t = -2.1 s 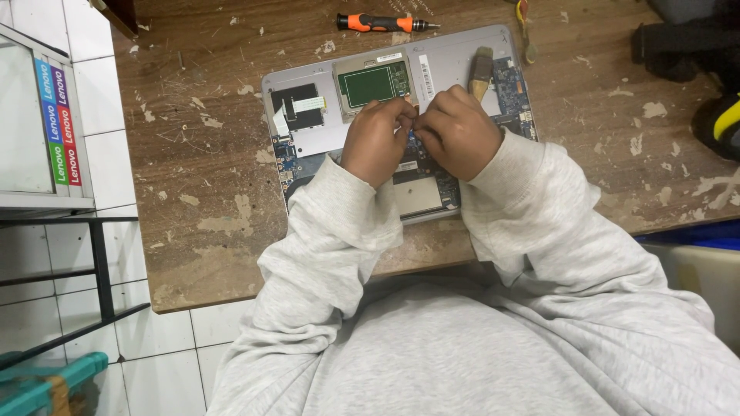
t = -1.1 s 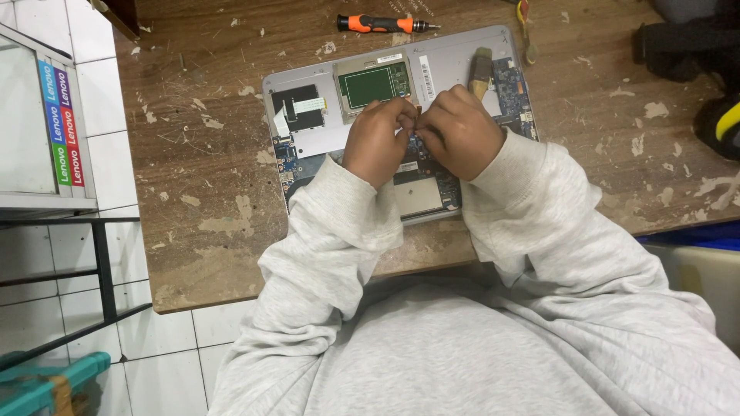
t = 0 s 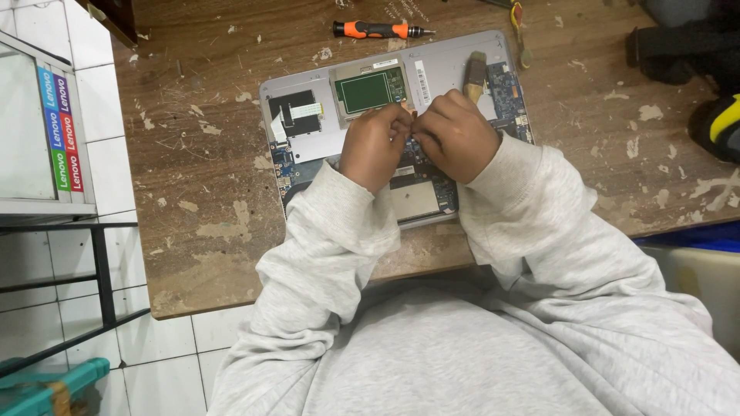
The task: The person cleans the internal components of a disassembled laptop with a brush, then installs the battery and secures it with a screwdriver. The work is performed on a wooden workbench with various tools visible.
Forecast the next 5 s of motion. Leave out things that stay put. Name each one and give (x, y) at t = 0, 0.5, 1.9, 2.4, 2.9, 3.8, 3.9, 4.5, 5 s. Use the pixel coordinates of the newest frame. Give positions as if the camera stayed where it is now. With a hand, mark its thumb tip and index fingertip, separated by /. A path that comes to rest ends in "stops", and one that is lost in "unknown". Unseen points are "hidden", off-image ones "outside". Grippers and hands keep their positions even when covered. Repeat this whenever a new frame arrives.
right hand: (418, 132)/(418, 131) (419, 131)/(418, 128) (417, 139)/(419, 134) (418, 134)/(420, 133) (421, 143)/(420, 145) (417, 139)/(421, 135) (417, 135)/(422, 133) (420, 139)/(419, 140) (431, 143)/(420, 144)

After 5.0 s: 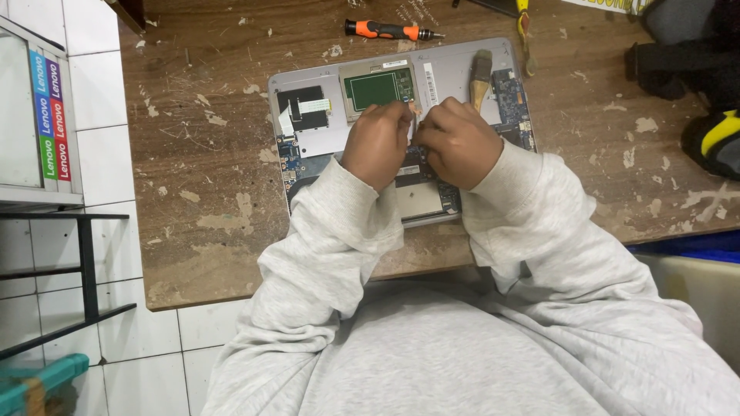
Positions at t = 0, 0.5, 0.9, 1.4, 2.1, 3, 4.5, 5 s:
paintbrush with red-tipped wooden handle: (478, 92) (471, 110) (465, 117) (545, 61) (438, 110) (442, 125) (454, 138) (454, 140)
left hand: (399, 126)/(408, 121) (383, 116)/(395, 109) (368, 180)/(385, 174) (388, 204)/(400, 195) (414, 222)/(421, 212) (412, 229)/(418, 220) (276, 153)/(272, 127) (267, 146)/(263, 126)
right hand: (434, 143)/(423, 144) (487, 102)/(466, 97) (469, 120)/(461, 118) (542, 63)/(552, 44) (428, 113)/(429, 106) (431, 128)/(433, 118) (452, 135)/(461, 129) (454, 138)/(462, 132)

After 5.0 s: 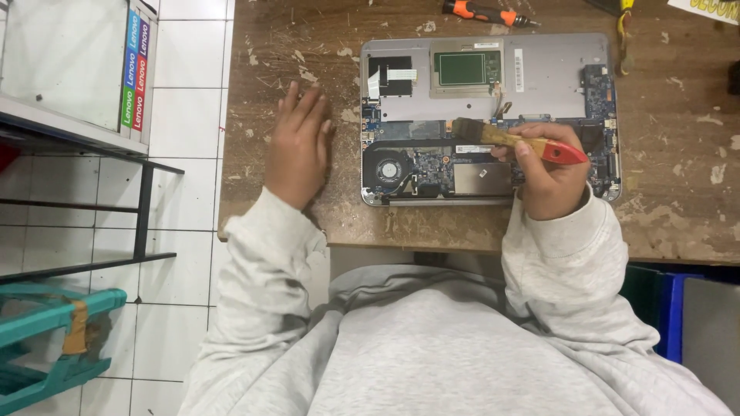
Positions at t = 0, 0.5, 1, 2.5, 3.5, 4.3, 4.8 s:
left hand: (330, 121)/(329, 102) (348, 177)/(298, 151) (344, 116)/(303, 90) (355, 39)/(348, 14) (309, 18)/(316, 1) (318, 30)/(333, 37) (314, 66)/(305, 37)
right hand: (517, 140)/(526, 135) (510, 140)/(517, 135) (509, 140)/(517, 133) (510, 147)/(513, 140) stops

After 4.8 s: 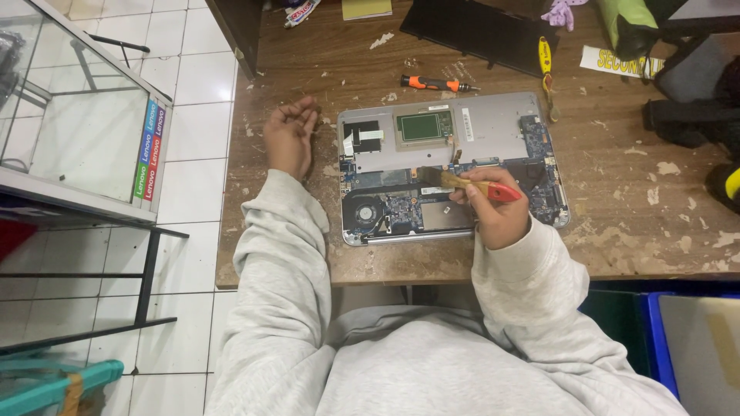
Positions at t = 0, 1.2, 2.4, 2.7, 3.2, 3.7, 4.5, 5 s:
paintbrush with red-tipped wooden handle: (467, 185) (452, 204) (445, 190) (462, 189) (467, 209) (588, 195) (590, 182) (555, 191)
left hand: (305, 134)/(297, 113) (375, 218)/(385, 209) (380, 234)/(380, 212) (379, 233)/(379, 211) (376, 230)/(374, 209) (374, 229)/(375, 214) stops
right hand: (468, 185)/(471, 181) (442, 204)/(447, 200) (436, 191)/(439, 191) (457, 184)/(459, 186) (462, 205)/(464, 208) (588, 193)/(600, 188) (594, 172)/(601, 171) (549, 179)/(556, 181)

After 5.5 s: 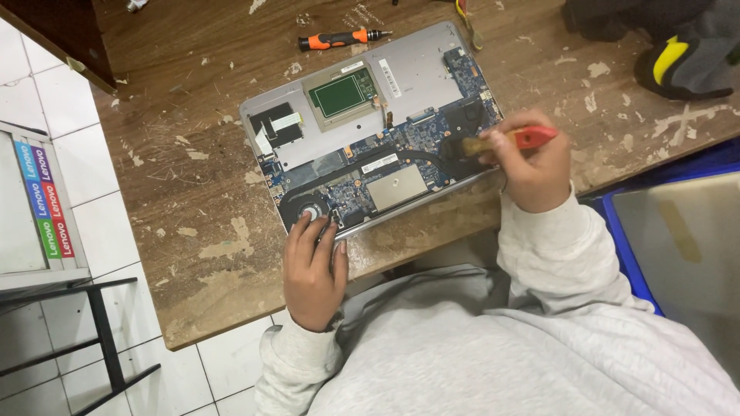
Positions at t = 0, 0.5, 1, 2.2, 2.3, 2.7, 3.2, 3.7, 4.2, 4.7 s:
paintbrush with red-tipped wooden handle: (499, 141) (506, 138) (546, 124) (500, 133) (515, 115) (524, 111) (546, 111) (555, 119) (550, 126) (576, 110)
right hand: (487, 135)/(493, 134) (495, 132)/(500, 128) (543, 116)/(550, 115) (489, 129)/(496, 125) (504, 109)/(513, 106) (521, 104)/(527, 99) (542, 98)/(547, 99) (549, 112)/(552, 111) (544, 117)/(549, 113) (578, 96)/(588, 92)

